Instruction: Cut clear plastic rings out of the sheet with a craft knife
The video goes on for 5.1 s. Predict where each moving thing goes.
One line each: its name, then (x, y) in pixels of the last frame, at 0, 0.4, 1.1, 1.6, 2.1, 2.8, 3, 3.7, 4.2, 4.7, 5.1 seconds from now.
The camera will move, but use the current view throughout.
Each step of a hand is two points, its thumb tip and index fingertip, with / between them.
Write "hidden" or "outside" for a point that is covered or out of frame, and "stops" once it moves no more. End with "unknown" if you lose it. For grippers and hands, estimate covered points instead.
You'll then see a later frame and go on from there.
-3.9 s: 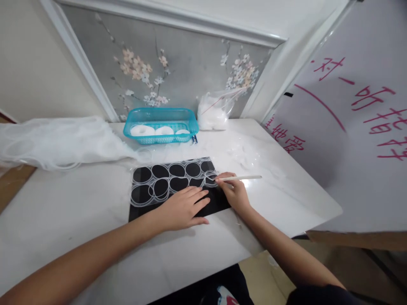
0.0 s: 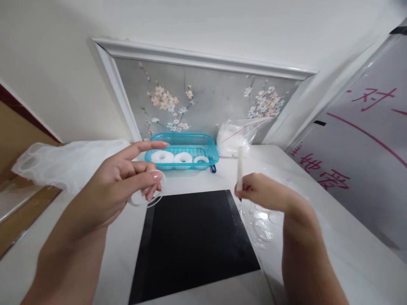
white craft knife: (240, 172) (201, 208) stops
bunch of clear plastic rings: (148, 189) (158, 194) (197, 198) (205, 205) (203, 196) (195, 202) (198, 200) (205, 199) (202, 200) (207, 198) (204, 195)
left hand: (166, 171)/(168, 146) (173, 171)/(178, 152) (201, 207)/(197, 162) (202, 220)/(205, 198) (201, 195)/(215, 190) (202, 210)/(206, 221) (200, 211)/(204, 225) (206, 218)/(203, 231) (204, 220)/(204, 229) (202, 219)/(207, 229) (203, 214)/(203, 218)
right hand: (240, 192)/(242, 198) (204, 196)/(201, 192) (236, 185)/(199, 176) (218, 188)/(208, 158) (203, 217)/(207, 159) (191, 231)/(204, 157) (196, 223)/(208, 154) (203, 205)/(210, 154) (212, 194)/(222, 149) (225, 172)/(229, 145) (222, 178)/(218, 153)

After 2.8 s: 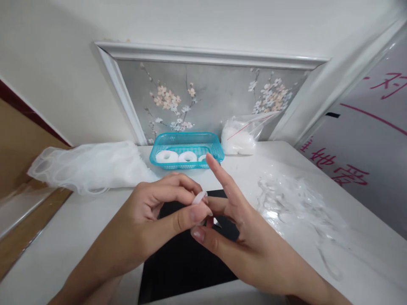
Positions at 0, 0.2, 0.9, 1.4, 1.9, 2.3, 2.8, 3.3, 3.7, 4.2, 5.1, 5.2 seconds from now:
bunch of clear plastic rings: (200, 202) (203, 200) (211, 199) (208, 199) (212, 197) (209, 194) (206, 212) (213, 219) (218, 198) (210, 209) (205, 210) (205, 210)
left hand: (208, 210)/(213, 222) (206, 211)/(210, 226) (213, 219)/(210, 231) (210, 220)/(211, 230) (208, 219)/(213, 229) (209, 213)/(209, 218) (207, 207)/(209, 198) (208, 201)/(204, 228) (196, 193)/(194, 219) (191, 206)/(179, 230) (195, 210)/(192, 227) (195, 208)/(189, 227)
right hand: (197, 232)/(208, 154) (202, 223)/(212, 151) (209, 204)/(215, 151) (218, 193)/(227, 145) (231, 170)/(234, 141) (227, 176)/(222, 150) (217, 194)/(216, 171) (224, 192)/(221, 170) (237, 178)/(235, 158) (237, 197)/(236, 171) (216, 210)/(219, 214) (215, 209)/(220, 217)

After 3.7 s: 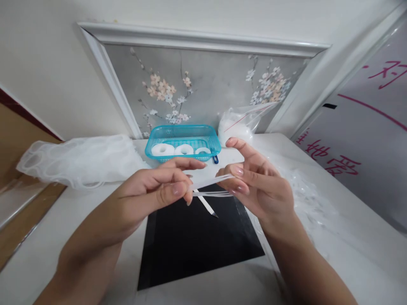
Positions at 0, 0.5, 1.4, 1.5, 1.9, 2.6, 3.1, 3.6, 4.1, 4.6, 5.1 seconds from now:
bunch of clear plastic rings: (211, 187) (203, 198) (197, 200) (197, 200) (207, 181) (209, 180) (203, 181) (202, 185) (202, 186) (203, 184) (201, 188)
left hand: (188, 183)/(187, 209) (183, 196)/(171, 220) (188, 200)/(185, 217) (187, 198)/(182, 216) (187, 161)/(186, 176) (199, 172)/(200, 158) (204, 184)/(200, 188) (198, 186)/(200, 191) (198, 186)/(199, 192) (204, 192)/(202, 198) (202, 183)/(202, 197)
right hand: (230, 167)/(229, 148) (230, 185)/(229, 160) (208, 199)/(211, 204) (208, 199)/(213, 206) (227, 155)/(224, 154) (212, 172)/(214, 143) (203, 187)/(210, 140) (200, 194)/(208, 139) (200, 194)/(207, 141) (199, 193)/(206, 143) (200, 192)/(204, 143)

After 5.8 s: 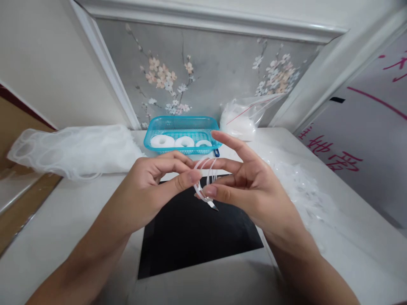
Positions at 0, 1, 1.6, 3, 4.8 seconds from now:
bunch of clear plastic rings: (205, 178) (204, 180) (204, 179) (206, 175) (233, 161)
left hand: (204, 173)/(203, 186) (201, 172)/(201, 189) (203, 171)/(202, 189) (207, 169)/(212, 172) (174, 173)/(177, 162)
right hand: (204, 190)/(210, 132) (207, 187)/(213, 130) (208, 183)/(216, 127) (221, 173)/(212, 134) (217, 198)/(268, 110)

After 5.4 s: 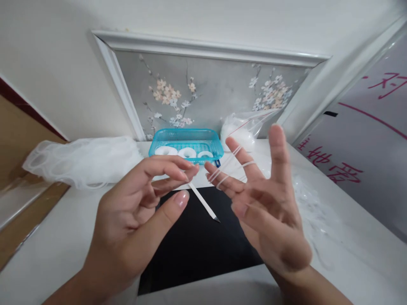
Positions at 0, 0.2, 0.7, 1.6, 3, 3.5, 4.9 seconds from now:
bunch of clear plastic rings: (230, 168) (229, 172) (224, 182) (237, 181) (247, 195) (248, 198) (254, 189)
left hand: (189, 194)/(189, 184) (186, 191)/(185, 181) (180, 197)/(173, 182) (182, 199)/(183, 188) (163, 232)/(164, 201) (161, 238)/(164, 203) (160, 158)/(201, 166)
right hand: (232, 201)/(276, 127) (247, 190)/(263, 125) (260, 194)/(242, 136) (249, 214)/(295, 131) (316, 224)/(272, 139) (313, 212)/(273, 143) (276, 229)/(289, 125)

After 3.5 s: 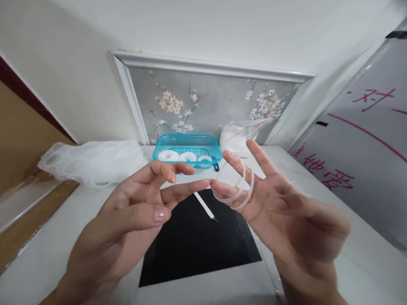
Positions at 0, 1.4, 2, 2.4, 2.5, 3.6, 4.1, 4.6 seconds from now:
bunch of clear plastic rings: (235, 185) (240, 178) (248, 176) (247, 176) (245, 175) (181, 158) stops
left hand: (170, 212)/(174, 185) (169, 155)/(201, 161) (178, 167)/(203, 163) (189, 181)/(208, 170) (208, 203)/(217, 181) unknown
right hand: (278, 191)/(254, 145) (252, 202)/(268, 132) (245, 199)/(296, 133) (242, 196)/(292, 131) (241, 195)/(290, 131) (179, 160)/(181, 159) (176, 159)/(178, 155) (180, 162)/(181, 158)

